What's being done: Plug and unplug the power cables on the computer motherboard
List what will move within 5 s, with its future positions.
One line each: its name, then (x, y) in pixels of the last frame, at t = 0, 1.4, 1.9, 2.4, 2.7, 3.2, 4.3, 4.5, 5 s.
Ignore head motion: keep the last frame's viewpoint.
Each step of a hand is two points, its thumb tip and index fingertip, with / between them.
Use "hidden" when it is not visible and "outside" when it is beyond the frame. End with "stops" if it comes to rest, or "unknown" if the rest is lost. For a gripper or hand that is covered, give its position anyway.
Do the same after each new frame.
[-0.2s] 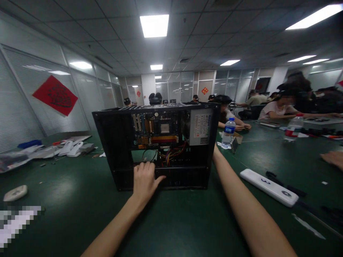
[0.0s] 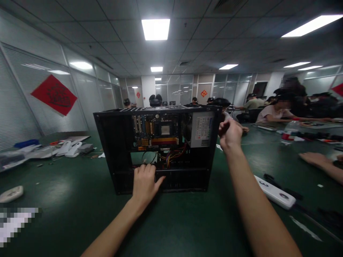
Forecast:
motherboard power cable bundle with multicolored wires: (168, 156) hidden (157, 160) (160, 160) (159, 155) (161, 150) (166, 149) (168, 152) (168, 153)
right hand: (228, 116)/(226, 125) (149, 162)/(154, 162) (153, 168)/(157, 164) (157, 158)/(156, 160) (156, 150)/(155, 153) (158, 141)/(160, 140) (159, 130)/(162, 138) (160, 130)/(164, 136) (157, 133)/(158, 119)

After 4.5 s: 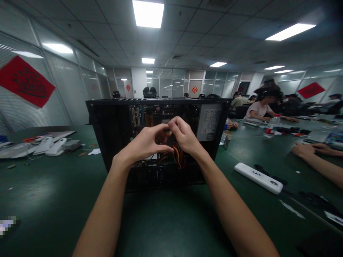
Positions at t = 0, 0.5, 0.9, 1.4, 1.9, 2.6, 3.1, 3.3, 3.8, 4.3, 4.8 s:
motherboard power cable bundle with multicolored wires: (175, 146) (175, 147) (175, 146) (174, 144) (176, 144) (176, 144) (174, 145) (173, 144) (170, 141) (164, 147) (170, 149)
left hand: (175, 151)/(175, 133) (176, 152)/(177, 136) (175, 152)/(173, 134) (171, 147)/(169, 129) (173, 148)/(173, 129) (176, 150)/(173, 131) (173, 151)/(172, 134) (170, 150)/(171, 133) (166, 148)/(168, 130) (160, 148)/(163, 132) (164, 143)/(162, 132)
right hand: (169, 122)/(171, 129) (167, 124)/(164, 111) (171, 121)/(166, 115) (170, 133)/(166, 123) (171, 132)/(167, 123) (173, 131)/(167, 126) (172, 133)/(167, 129) (172, 133)/(166, 129) (174, 132)/(163, 125) (165, 139)/(154, 135) (165, 141)/(160, 137)

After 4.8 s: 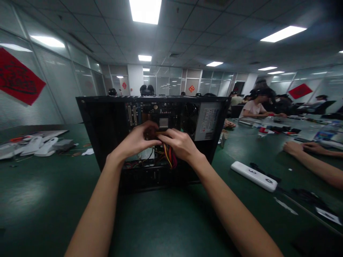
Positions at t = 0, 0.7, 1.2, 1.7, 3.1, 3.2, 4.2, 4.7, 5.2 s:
motherboard power cable bundle with multicolored wires: (168, 150) (165, 151) (163, 152) (164, 153) (161, 153) (163, 153) (163, 154) (161, 152) (161, 152)
left hand: (161, 144)/(159, 132) (159, 145)/(161, 145) (157, 147)/(160, 145) (157, 147)/(158, 147) stops
right hand: (163, 142)/(157, 137) (172, 147)/(169, 145) (169, 150)/(167, 148) (170, 151)/(167, 148) (168, 150)/(163, 146) (168, 150)/(163, 146) (169, 150)/(168, 148) (168, 148)/(168, 146) (168, 144)/(169, 146)

